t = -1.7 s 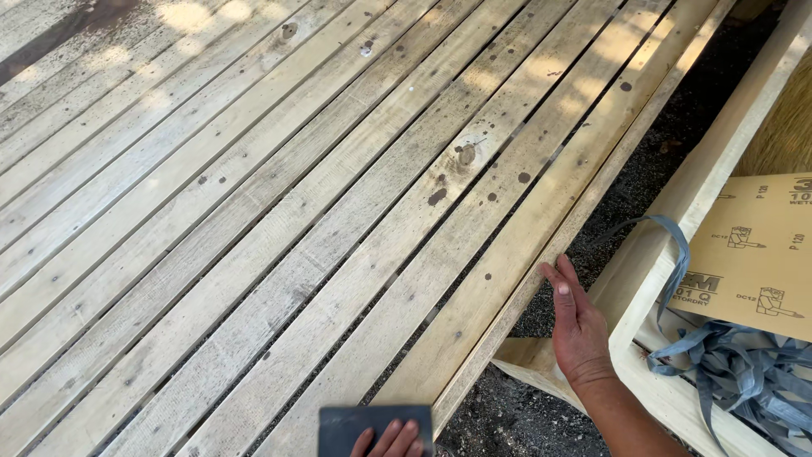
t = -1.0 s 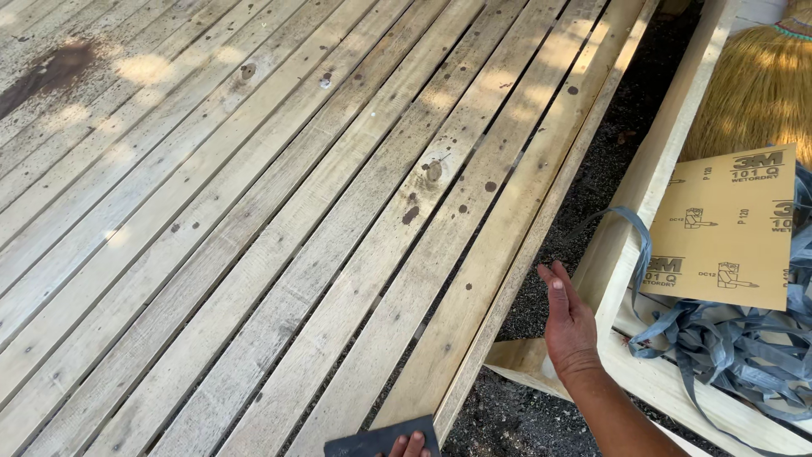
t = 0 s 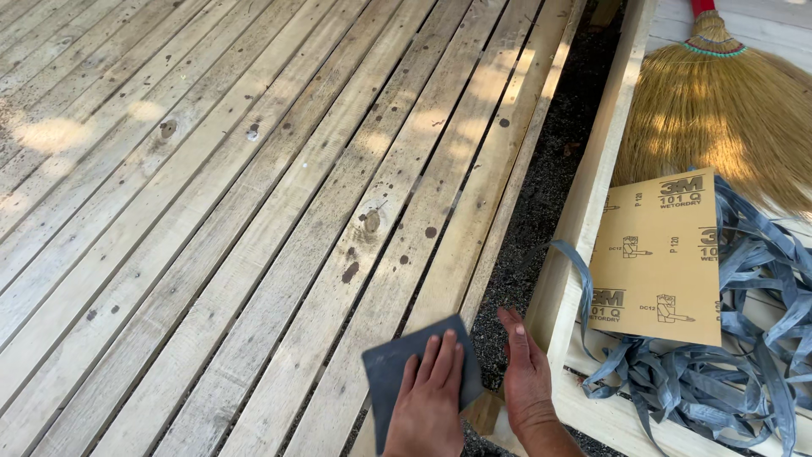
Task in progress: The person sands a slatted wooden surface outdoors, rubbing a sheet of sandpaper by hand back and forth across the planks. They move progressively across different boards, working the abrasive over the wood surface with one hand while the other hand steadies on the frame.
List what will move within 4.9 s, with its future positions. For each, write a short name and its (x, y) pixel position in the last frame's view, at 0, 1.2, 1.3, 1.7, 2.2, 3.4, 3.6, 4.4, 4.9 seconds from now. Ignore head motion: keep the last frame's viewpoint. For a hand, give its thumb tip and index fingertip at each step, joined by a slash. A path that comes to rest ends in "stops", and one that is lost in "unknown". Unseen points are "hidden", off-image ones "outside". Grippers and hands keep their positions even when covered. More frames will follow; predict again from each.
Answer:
folded dark gray sandpaper sheet: (421, 377) (420, 353) (423, 352) (461, 272) (495, 219) (442, 287) (411, 315) (409, 233) (376, 249)
left hand: (452, 404)/(450, 352) (455, 357)/(456, 310) (455, 355)/(454, 314) (489, 297)/(492, 247) (519, 247)/(531, 211) (480, 285)/(481, 253) (465, 303)/(468, 273) (443, 259)/(438, 222) (410, 264)/(402, 225)
right hand: (520, 322)/(499, 309) (542, 248)/(521, 243) (540, 250)/(519, 245) (550, 235)/(532, 228) (551, 196)/(534, 190) (520, 156)/(509, 152) (491, 162)/(473, 162) (457, 206)/(451, 199) (457, 207)/(455, 201)

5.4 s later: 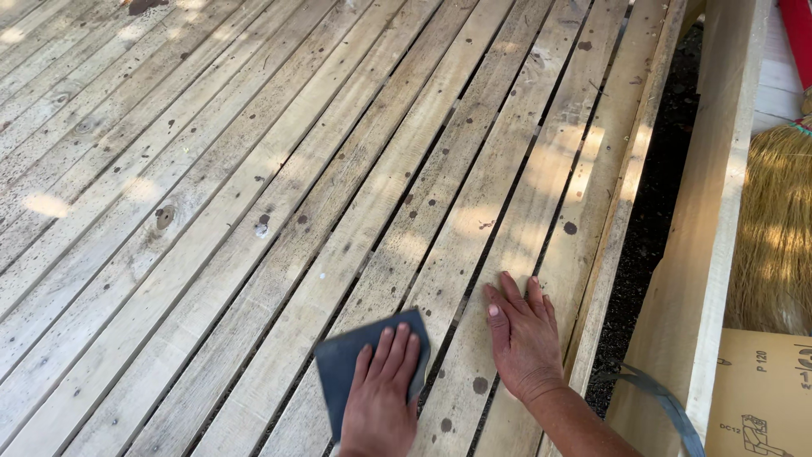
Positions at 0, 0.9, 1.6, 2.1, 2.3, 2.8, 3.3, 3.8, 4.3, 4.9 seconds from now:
folded dark gray sandpaper sheet: (373, 371) (339, 421) (368, 378) (343, 421) (353, 306) (350, 342) (354, 402) outside outside outside
left hand: (415, 393)/(407, 340) (391, 411)/(382, 386) (406, 408)/(408, 346) (393, 422)/(389, 367) (397, 323)/(380, 272) (398, 351)/(380, 296) (399, 426)/(387, 362) (381, 455)/(357, 402) outside/(366, 421) outside/(350, 396)
right hand: (493, 304)/(490, 284) (473, 310)/(495, 277) (457, 315)/(487, 273) (459, 312)/(492, 273) (463, 312)/(494, 274) (463, 310)/(496, 272) (462, 311)/(495, 273) (462, 308)/(493, 268) (465, 307)/(496, 267) (467, 301)/(498, 260)

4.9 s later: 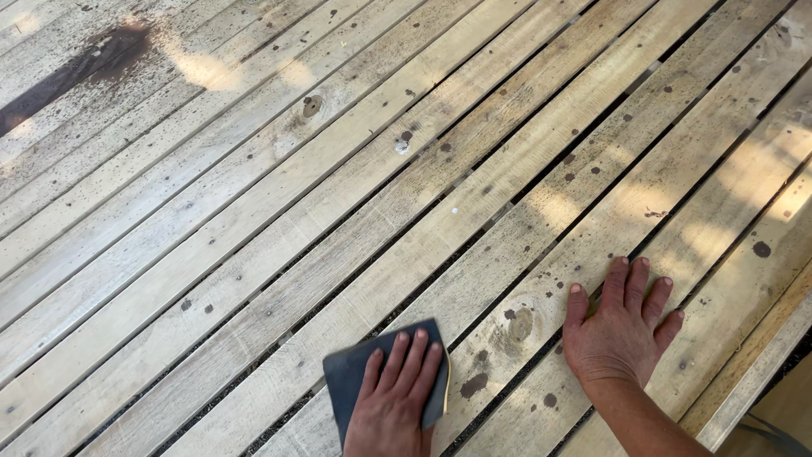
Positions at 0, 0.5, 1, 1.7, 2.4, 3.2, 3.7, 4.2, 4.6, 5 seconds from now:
folded dark gray sandpaper sheet: (386, 381) (374, 402) (332, 439) (378, 297) (447, 228) (492, 316) (480, 326) (468, 325) (489, 227) (487, 287)
left hand: (443, 403)/(432, 337) (425, 413)/(422, 362) (388, 441)/(386, 400) (419, 321)/(415, 263) (493, 253)/(486, 195) (525, 363)/(550, 297) (523, 365)/(543, 304) (508, 352)/(522, 288) (538, 252)/(530, 192) (526, 322)/(537, 263)
right hand: (576, 288)/(627, 258) (579, 283)/(628, 252) (503, 289)/(538, 249) (504, 295)/(539, 255) (602, 276)/(636, 244) (584, 284)/(618, 250) stops

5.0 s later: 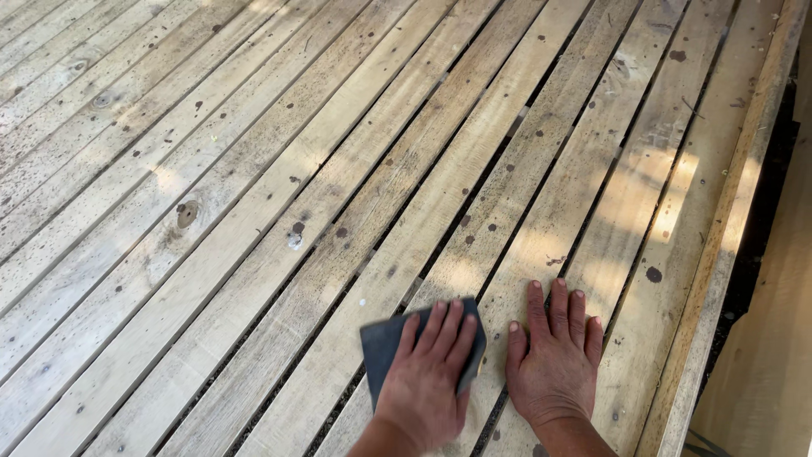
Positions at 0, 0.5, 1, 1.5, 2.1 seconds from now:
folded dark gray sandpaper sheet: (421, 353) (419, 403) (385, 396) (415, 393) (440, 417)
left hand: (467, 380)/(464, 315) (464, 424)/(467, 363) (447, 408)/(417, 337) (469, 418)/(461, 354) (492, 433)/(491, 378)
right hand: (514, 325)/(537, 282) (515, 321)/(537, 282) (512, 323)/(536, 281) (520, 323)/(541, 282) (533, 328)/(535, 291)

